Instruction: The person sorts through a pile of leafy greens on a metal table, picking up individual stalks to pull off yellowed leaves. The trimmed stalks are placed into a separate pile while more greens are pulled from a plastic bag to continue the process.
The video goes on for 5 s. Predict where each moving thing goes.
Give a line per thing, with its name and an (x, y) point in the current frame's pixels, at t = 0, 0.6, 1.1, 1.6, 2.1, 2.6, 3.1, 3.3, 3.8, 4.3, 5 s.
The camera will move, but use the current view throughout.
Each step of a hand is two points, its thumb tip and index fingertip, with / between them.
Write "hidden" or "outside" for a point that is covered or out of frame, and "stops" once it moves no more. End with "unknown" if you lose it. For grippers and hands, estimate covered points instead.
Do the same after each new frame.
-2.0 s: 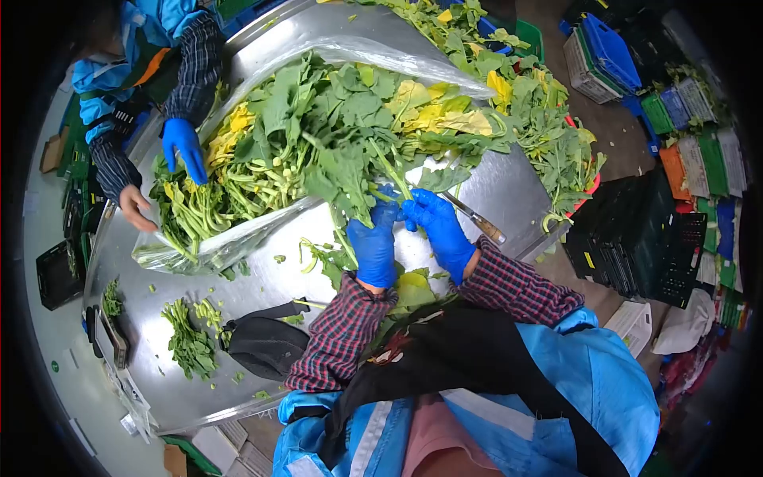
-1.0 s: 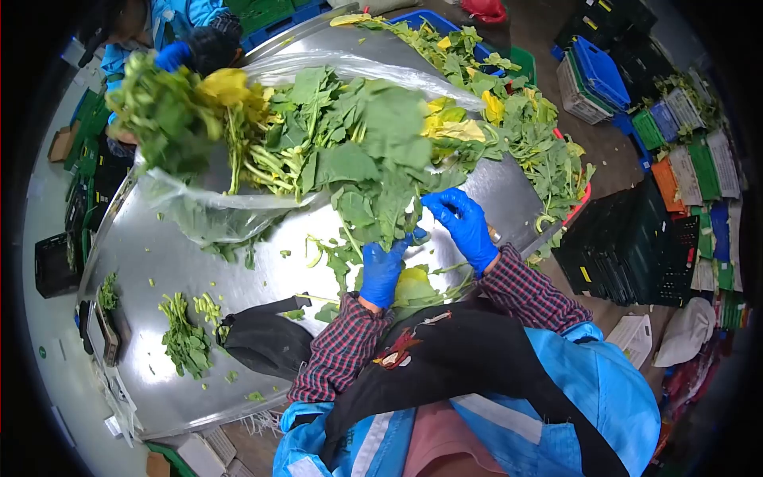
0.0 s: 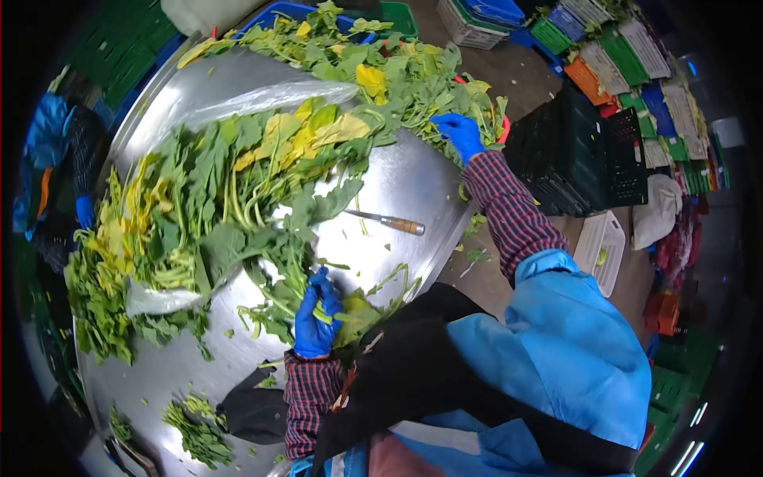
bunch of trimmed green stalks: (286, 265) (307, 204) (318, 177) (320, 164) (309, 183) (245, 256) (220, 272) (225, 273) (236, 278) (255, 285) (282, 287)
stalk with bright yellow leaf: (377, 88) (377, 88) (377, 88) (402, 76) (326, 114) (255, 216) (317, 175) (392, 100) (354, 118) hidden hidden
left hand: (309, 286)/(322, 268) (331, 240)/(333, 235) (341, 209)/(336, 203) (354, 199)/(344, 192) (363, 196)/(351, 189) (294, 279)/(292, 256) (266, 290)/(261, 276) (283, 293)/(268, 278) (306, 287)/(291, 278) (314, 286)/(294, 278) (336, 302)/(320, 287)
right hand: (438, 126)/(432, 118) (416, 133)/(422, 133) (404, 121)/(413, 126) (421, 92)/(412, 92) (353, 190)/(357, 184) (351, 246)/(337, 247) (361, 207)/(348, 205) (404, 145)/(398, 145) (287, 281)/(290, 270) (272, 249)/(264, 239) (341, 268)/(337, 265)

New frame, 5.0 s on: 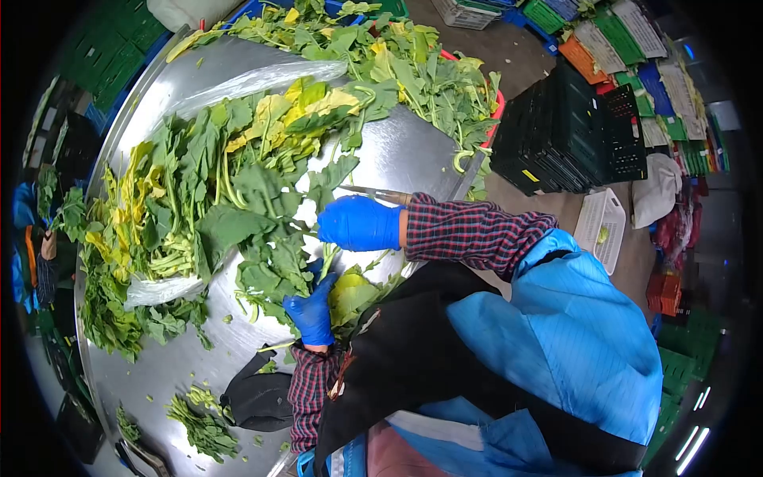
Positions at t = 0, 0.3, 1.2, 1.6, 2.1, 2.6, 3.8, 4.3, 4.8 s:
bunch of trimmed green stalks: (277, 265) (291, 250) (233, 271) (201, 333) (207, 326) (211, 299) (210, 275) (198, 279) (221, 271)
long leafy green stalk: hidden hidden hidden hidden (160, 198) (242, 144) (231, 239) (209, 245) (214, 210)
left hand: (332, 277)/(315, 263) (335, 281)/(323, 266) (274, 308)/(282, 304) (245, 344)/(249, 341) (247, 342)/(251, 336) (260, 312)/(249, 296) (268, 284)/(248, 270) (239, 288)/(228, 275) (275, 289)/(267, 271)
right hand: (336, 241)/(332, 239) (351, 157)/(351, 150) (244, 167)/(229, 164) (170, 229)/(204, 220) (167, 261)/(173, 223) (301, 163)/(292, 162) (302, 242)/(285, 226) (276, 215)/(279, 189) (266, 272)/(262, 262)

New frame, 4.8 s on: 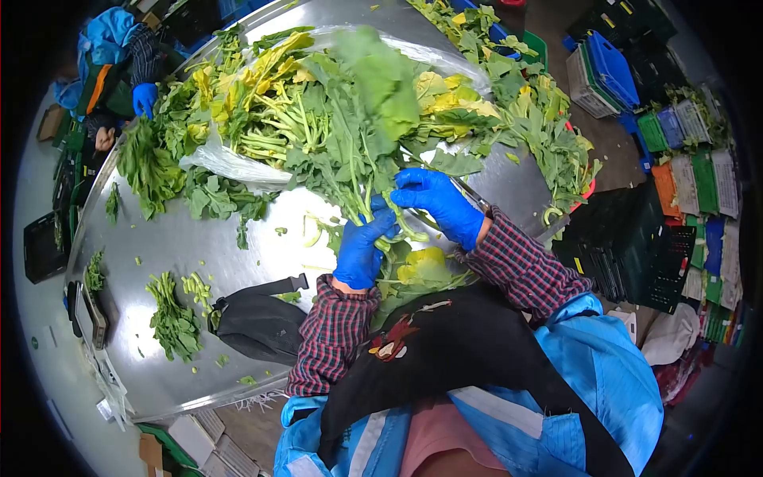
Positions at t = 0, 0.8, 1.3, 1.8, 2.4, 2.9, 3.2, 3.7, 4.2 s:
bunch of trimmed green stalks: (343, 173) (321, 178) (373, 193) (330, 186) (336, 184) (338, 193) (348, 198) (347, 213) (340, 202)
long leafy green stalk: (379, 119) (491, 168) hidden hidden hidden hidden hidden hidden hidden
stalk with pale yellowish leaves: hidden (531, 119) (494, 139) (540, 147) (533, 149) hidden hidden hidden hidden
left hand: (388, 218)/(384, 200) (369, 210)/(364, 196) (398, 214)/(408, 204) (364, 217)/(364, 194) (385, 219)/(379, 201) (389, 227)/(378, 206) (393, 245)/(386, 221) (380, 258)/(374, 236) (381, 240)/(375, 224)
right hand: (395, 197)/(391, 188) (531, 138)/(524, 136) (445, 196)/(437, 194) (515, 157)/(511, 152) (402, 189)/(397, 183) (398, 219)/(399, 203) (397, 233)/(397, 224) (402, 192)/(397, 190) (371, 224)/(372, 211)

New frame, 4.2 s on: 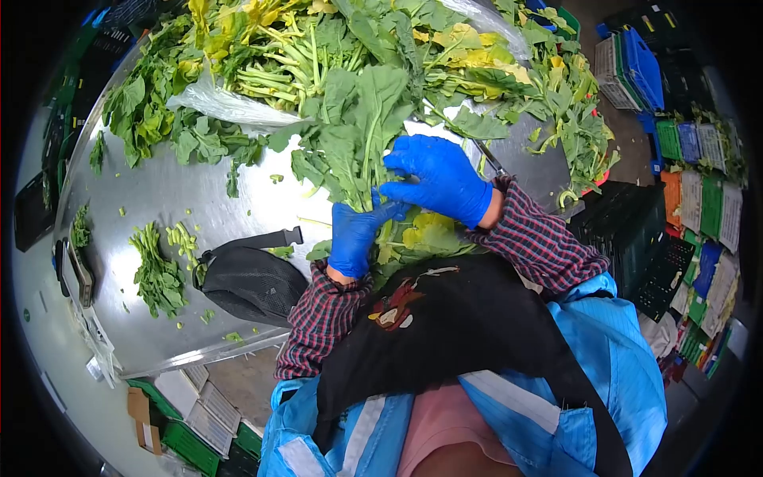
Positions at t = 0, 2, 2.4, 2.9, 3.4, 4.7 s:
bunch of trimmed green stalks: (352, 155) (289, 150) (344, 137) (322, 142) (333, 145) (319, 158)
stalk with broad green leaves: hidden (530, 90) (375, 74) (479, 130) (532, 86) (532, 86)
left hand: (396, 205)/(390, 185) (355, 165)/(333, 146) (388, 184)/(385, 157) (376, 175)/(367, 157) (395, 182)/(377, 154) (378, 221)/(355, 186)
right hand: (388, 186)/(390, 171) (494, 149)/(484, 148) (426, 166)/(412, 151) (411, 155)/(412, 156) (469, 122)/(456, 100) (410, 165)/(417, 157)

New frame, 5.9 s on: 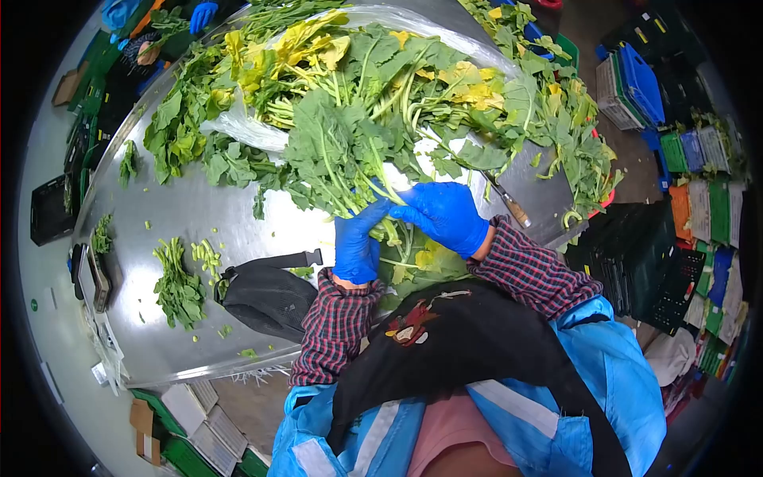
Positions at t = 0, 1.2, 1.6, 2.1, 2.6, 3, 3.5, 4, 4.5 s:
bunch of trimmed green stalks: (336, 167) (342, 170) (339, 170) (327, 175) (303, 197) (311, 193) (367, 179) (381, 180) (353, 163)
dark green leaf with stem: hidden (384, 141) (381, 139) (453, 126) (498, 126) (516, 128) (516, 128) (516, 128) hidden
stalk with green and yellow leaves: hidden hidden hidden hidden (362, 78) (370, 68) (399, 110) (462, 129) (497, 132)
left hand: (383, 203)/(375, 182) (396, 214)/(385, 188) (394, 215)/(379, 190) (372, 212)/(371, 197) (342, 212)/(341, 200) (344, 211)/(343, 198) (403, 209)/(402, 192) (424, 205)/(423, 189) (416, 203)/(400, 180)
right hand: (396, 216)/(407, 206) (393, 197)/(392, 191) (388, 193)/(391, 184) (408, 185)/(404, 182) (500, 144)/(498, 142) (356, 133)/(355, 122) (427, 213)/(406, 198) (449, 214)/(433, 186) (409, 176)/(414, 171)

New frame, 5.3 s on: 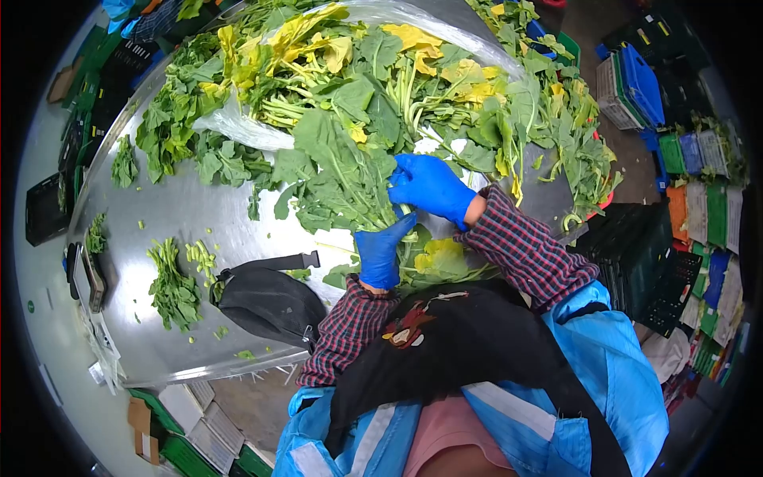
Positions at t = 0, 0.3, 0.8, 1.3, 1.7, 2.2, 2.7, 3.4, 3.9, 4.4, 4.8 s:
bunch of trimmed green stalks: (340, 185) (337, 191) (352, 181) (336, 182) (367, 181) (366, 182) (436, 258) (413, 257) (426, 249) (432, 252) (444, 254)
knife with wooden handle: (511, 205) (511, 205) (511, 205) (511, 205) (511, 205) (511, 205) (511, 205) (511, 205) (496, 192) (440, 206) (488, 193)
thick leafy stalk: (358, 149) (499, 192) hidden hidden hidden hidden hidden hidden hidden hidden hidden
stalk with large dark leaf: hidden hidden (444, 104) (547, 233) hidden hidden hidden hidden hidden hidden hidden
left hand: (413, 220)/(392, 195) (391, 214)/(375, 194) (420, 227)/(405, 195) (378, 202)/(376, 182) (402, 228)/(402, 199) (395, 224)/(400, 194) (445, 275)/(447, 242) (406, 217)/(421, 216) (442, 222)/(446, 216) (457, 221)/(450, 228) (463, 237)/(452, 237)
right hand: (391, 196)/(395, 180) (428, 208)/(430, 201) (425, 189)/(428, 181) (438, 239)/(441, 229) (433, 170)/(430, 150) (430, 190)/(425, 163) (463, 247)/(425, 219) (474, 222)/(477, 200) (513, 218)/(513, 209) (474, 222)/(466, 205) (493, 224)/(488, 211)

